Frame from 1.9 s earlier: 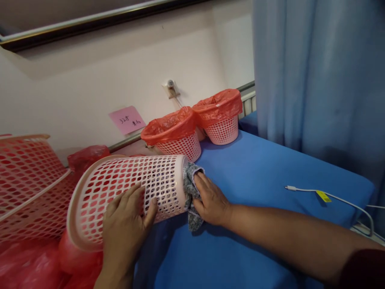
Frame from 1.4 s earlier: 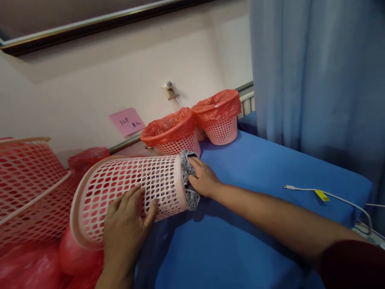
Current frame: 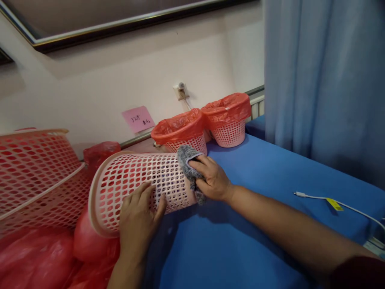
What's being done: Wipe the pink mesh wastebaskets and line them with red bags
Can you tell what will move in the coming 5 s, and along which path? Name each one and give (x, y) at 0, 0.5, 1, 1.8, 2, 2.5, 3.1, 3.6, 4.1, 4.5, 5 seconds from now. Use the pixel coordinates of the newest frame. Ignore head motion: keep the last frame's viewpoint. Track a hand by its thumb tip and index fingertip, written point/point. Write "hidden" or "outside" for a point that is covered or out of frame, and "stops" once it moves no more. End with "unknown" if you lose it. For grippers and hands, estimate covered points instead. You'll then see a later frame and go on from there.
pink mesh wastebasket: (143, 188) (142, 186) (141, 191) (136, 198) (134, 199) (135, 197) (132, 199) (128, 201) (127, 201) (128, 201) (130, 200)
gray cleaning cloth: (190, 167) (175, 195) (203, 192) (217, 224) (216, 223) (206, 196) (198, 210) (191, 199) (195, 192) (200, 190) (202, 244)
left hand: (162, 195)/(155, 186) (159, 199)/(156, 193) (156, 206)/(155, 202) (132, 211)/(134, 214) (146, 181)/(142, 170) (160, 172)/(157, 169) (158, 173)/(158, 171) (156, 176)/(154, 172) stops
right hand: (197, 179)/(183, 165) (193, 211)/(176, 204) (192, 177)/(195, 174) (210, 208)/(197, 206) (209, 210)/(195, 207) (206, 187)/(203, 173) (200, 209)/(193, 192) (195, 212)/(188, 186) (197, 191)/(192, 173) (203, 185)/(198, 173) (197, 221)/(193, 216)

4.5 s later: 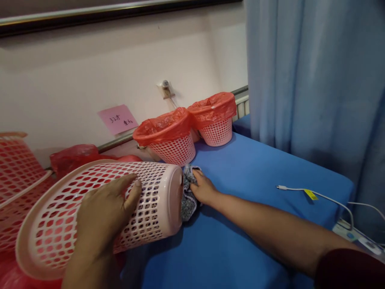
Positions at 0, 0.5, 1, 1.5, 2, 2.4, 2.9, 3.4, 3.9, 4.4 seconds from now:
pink mesh wastebasket: (102, 214) (106, 212) (108, 211) (104, 213) (111, 211) (110, 210) (108, 212) (109, 209) stops
gray cleaning cloth: (188, 193) (190, 251) (198, 245) (166, 195) (183, 242) (187, 180) (190, 188) (189, 233) (187, 212) (190, 207)
right hand: (191, 188)/(186, 175) (184, 227)/(180, 222) (190, 233)/(182, 228) (174, 214)/(159, 204) (192, 259)/(190, 252) (194, 188)/(180, 177) (190, 176)/(184, 173) (188, 208)/(182, 208) (191, 194)/(183, 186) (191, 198)/(184, 191)

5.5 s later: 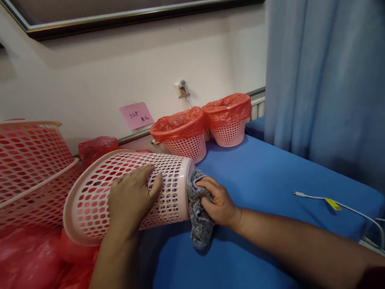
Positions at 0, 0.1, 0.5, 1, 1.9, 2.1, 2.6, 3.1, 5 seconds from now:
pink mesh wastebasket: (129, 194) (129, 194) (129, 194) (132, 193) (131, 193) (131, 193) (131, 192) (141, 197) (181, 209)
gray cleaning cloth: (200, 210) (197, 210) (200, 214) (197, 221) (199, 209) (208, 215) (201, 195) (204, 184) (257, 175)
left hand: (159, 173)/(154, 167) (159, 174)/(154, 168) (159, 173)/(154, 167) (159, 174)/(154, 167) (159, 173)/(153, 167) (159, 173)/(153, 167) (158, 173)/(153, 167) (163, 187)/(154, 170) (143, 231)/(143, 214)
right hand: (203, 201)/(191, 191) (203, 204)/(191, 192) (203, 200)/(193, 192) (203, 224)/(194, 214) (203, 200)/(195, 187) (204, 201)/(196, 194) (206, 194)/(193, 184) (210, 192)/(196, 178) (236, 199)/(239, 180)

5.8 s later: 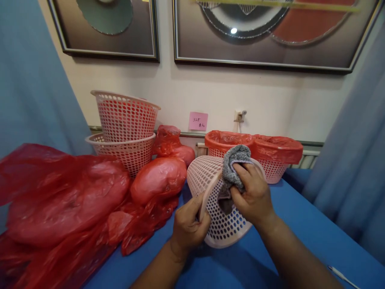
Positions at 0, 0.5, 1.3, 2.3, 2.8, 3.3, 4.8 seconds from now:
pink mesh wastebasket: (220, 197) (222, 195) (221, 193) (222, 185) (224, 184) (226, 184) (223, 180)
gray cleaning cloth: (233, 173) (251, 196) (245, 214) (216, 259) (211, 254) (212, 254) (242, 233)
left hand: (204, 213)/(212, 193) (206, 210)/(210, 192) (208, 209)/(208, 192) (210, 203)/(209, 189) (209, 208)/(214, 189) (205, 211)/(212, 189) (226, 224)/(214, 192)
right hand: (236, 181)/(232, 162) (258, 187)/(261, 177) (253, 197)/(252, 198) (222, 252)/(216, 238) (215, 250)/(211, 233) (216, 246)/(212, 233) (225, 205)/(221, 194)

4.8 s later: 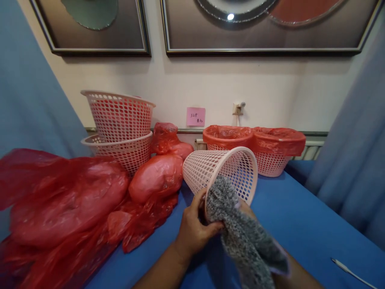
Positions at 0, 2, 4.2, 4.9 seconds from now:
pink mesh wastebasket: (220, 177) (218, 185) (215, 185) (215, 185)
gray cleaning cloth: (241, 229) (260, 179) (236, 156) (188, 191)
left hand: (223, 222)/(211, 189) (212, 209)/(211, 189) (219, 215)/(218, 206) unknown
right hand: (222, 202)/(220, 190) (257, 175)/(256, 169) (238, 171)/(230, 154) (199, 206)/(187, 193)

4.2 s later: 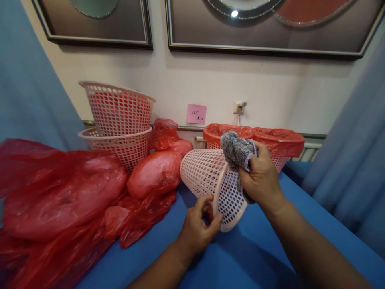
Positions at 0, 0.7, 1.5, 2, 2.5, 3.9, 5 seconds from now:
pink mesh wastebasket: (215, 183) (215, 184) (215, 184) (215, 184) (220, 183) (223, 180) (225, 180)
gray cleaning cloth: (238, 155) (189, 189) (236, 156) (254, 209) (255, 208) (242, 209) (226, 211)
right hand: (240, 170)/(232, 152) (200, 204)/(187, 190) (227, 148)/(227, 149) (249, 180)/(248, 182) (255, 184)/(254, 184) (240, 201)/(233, 193) (232, 217)/(220, 207)

